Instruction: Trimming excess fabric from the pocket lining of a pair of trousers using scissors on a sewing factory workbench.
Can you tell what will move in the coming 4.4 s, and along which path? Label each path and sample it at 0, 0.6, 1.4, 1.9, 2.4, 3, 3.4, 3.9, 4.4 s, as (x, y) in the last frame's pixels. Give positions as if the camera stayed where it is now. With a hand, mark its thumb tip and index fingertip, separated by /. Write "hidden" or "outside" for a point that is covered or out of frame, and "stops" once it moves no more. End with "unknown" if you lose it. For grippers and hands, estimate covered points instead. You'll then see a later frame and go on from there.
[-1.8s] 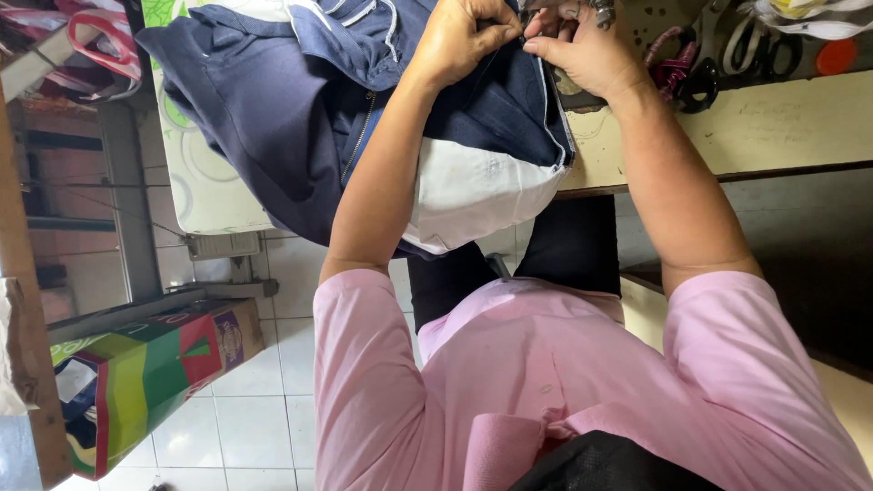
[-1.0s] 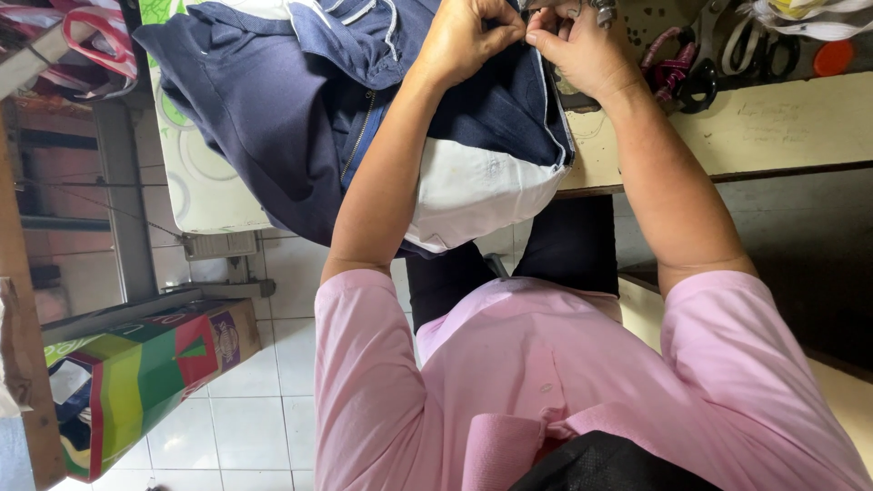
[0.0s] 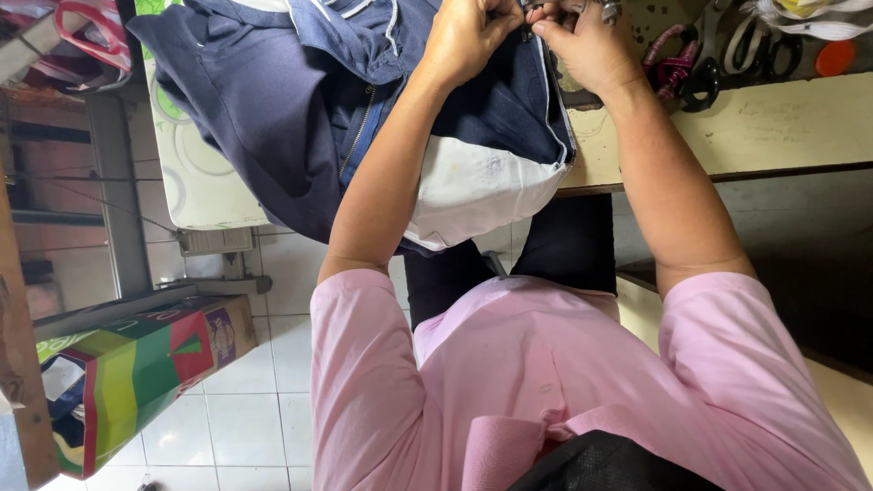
left hand: (515, 21)/(502, 32) (518, 19)/(506, 34) (522, 21)/(516, 32) (525, 22)/(519, 29) (515, 29)/(518, 32) (513, 25)/(507, 35) (514, 26)/(510, 34) (516, 25)/(512, 34) (518, 24)/(517, 30)

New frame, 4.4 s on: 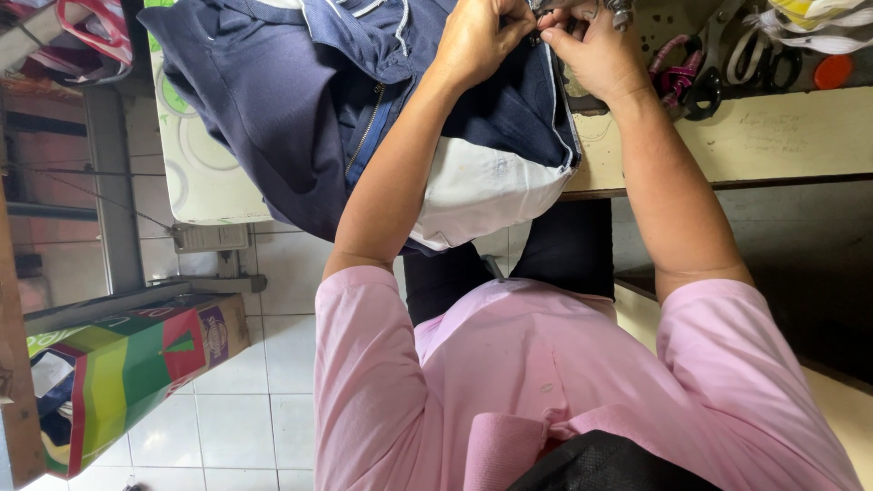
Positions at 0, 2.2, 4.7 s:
navy trousers with white pocket lining: (371, 108) (372, 115) (330, 108)
scissors with pink-wrapped handle: (692, 68) (679, 81) (686, 77)
left hand: (530, 27)/(528, 33) (484, 17)/outside unknown
right hand: (544, 31)/(542, 26) (693, 25)/(688, 25) (552, 99)/(565, 97)

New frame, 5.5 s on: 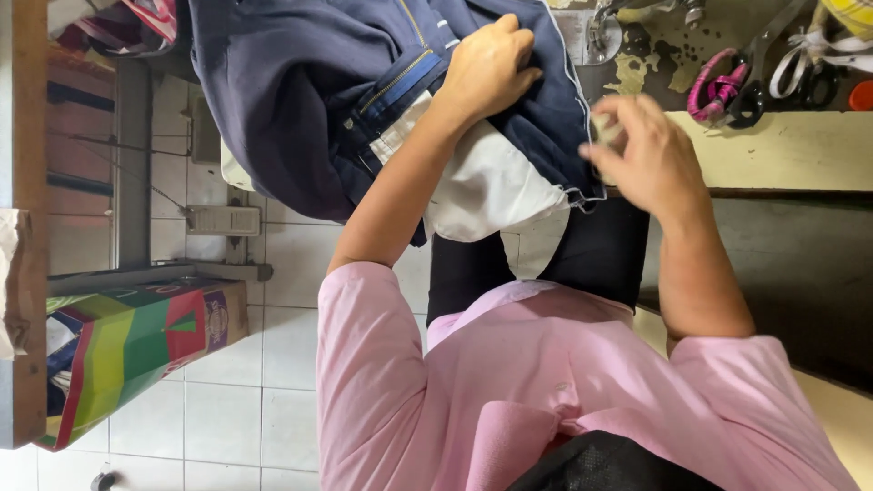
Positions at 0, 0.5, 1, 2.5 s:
left hand: (538, 74)/(516, 61) (534, 48)/(514, 36) (522, 35)/(525, 31) (570, 69)/(576, 57)
right hand: (584, 153)/(595, 119) (556, 86)/(569, 64) (562, 80)/(581, 51) (637, 47)/(650, 31)

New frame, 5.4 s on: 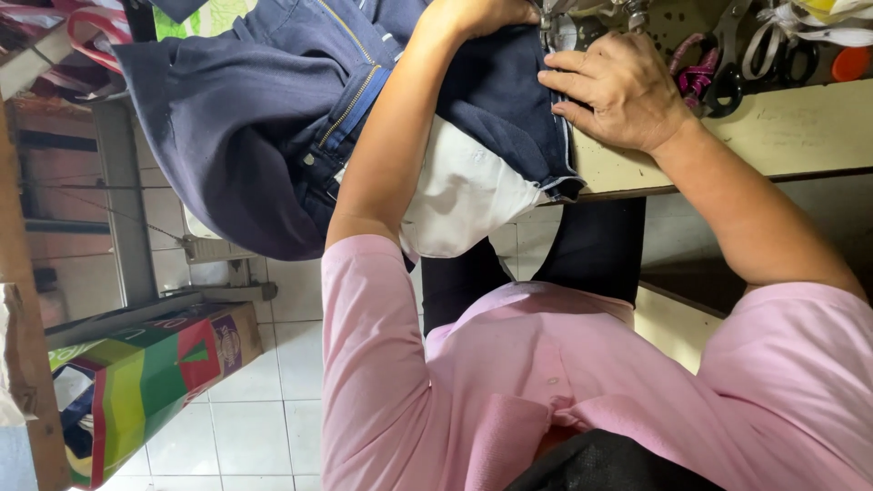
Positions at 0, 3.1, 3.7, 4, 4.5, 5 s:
navy trousers with white pocket lining: (344, 120) (351, 135) (355, 139) (355, 140) (352, 153) (351, 155)
right hand: (549, 104)/(543, 76) (563, 98)/(559, 85) unknown

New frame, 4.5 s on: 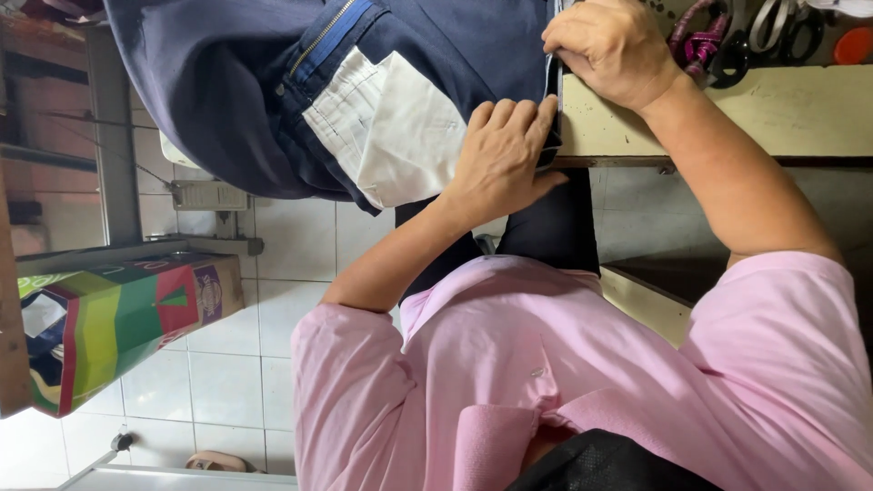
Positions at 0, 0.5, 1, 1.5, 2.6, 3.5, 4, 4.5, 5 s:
navy trousers with white pocket lining: (338, 79) (338, 82) (341, 80) (344, 71) (339, 68) (340, 60) (342, 59) (345, 60) (418, 18)
left hand: (569, 172)/(553, 98) (530, 133)/(542, 126) (539, 139)/(552, 130) (557, 126)/(555, 94) (540, 111)/(553, 88) (537, 104)/(554, 84) (541, 99)/(554, 83) (544, 97)/(556, 85) (578, 111)/(599, 86)
right hand: (548, 38)/(550, 47) (561, 50)/(557, 57) (567, 22)/(549, 27) (556, 65)/(549, 55) (554, 56)/(554, 47) unknown

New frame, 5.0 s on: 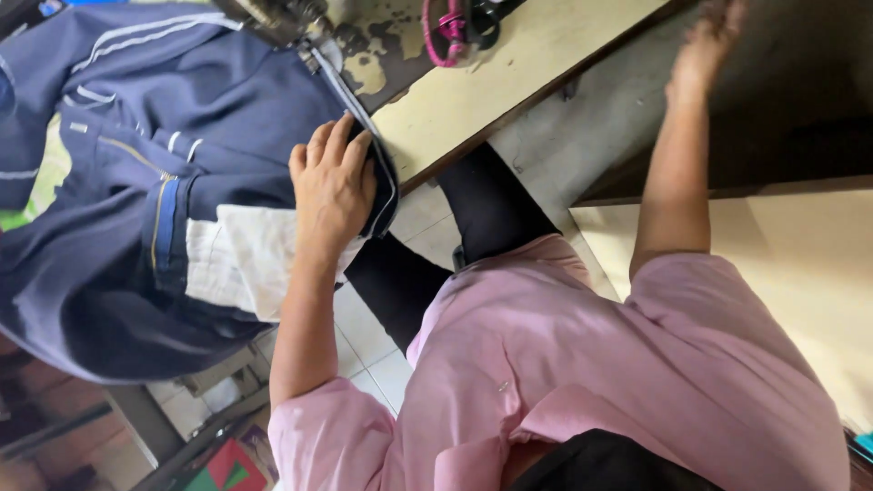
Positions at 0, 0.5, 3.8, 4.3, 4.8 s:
navy trousers with white pocket lining: (177, 198) (150, 230) (138, 274) (153, 272) (153, 272)
scissors with pink-wrapped handle: (457, 27) (457, 27) (457, 27) (457, 27) (395, 75)
left hand: (368, 163)/(367, 135) (347, 189)/(344, 161) (321, 170)/(321, 160) (415, 144)/(419, 122) (431, 104)/(433, 92)
right hand: (703, 11)/outside (644, 41)/(661, 6) unknown

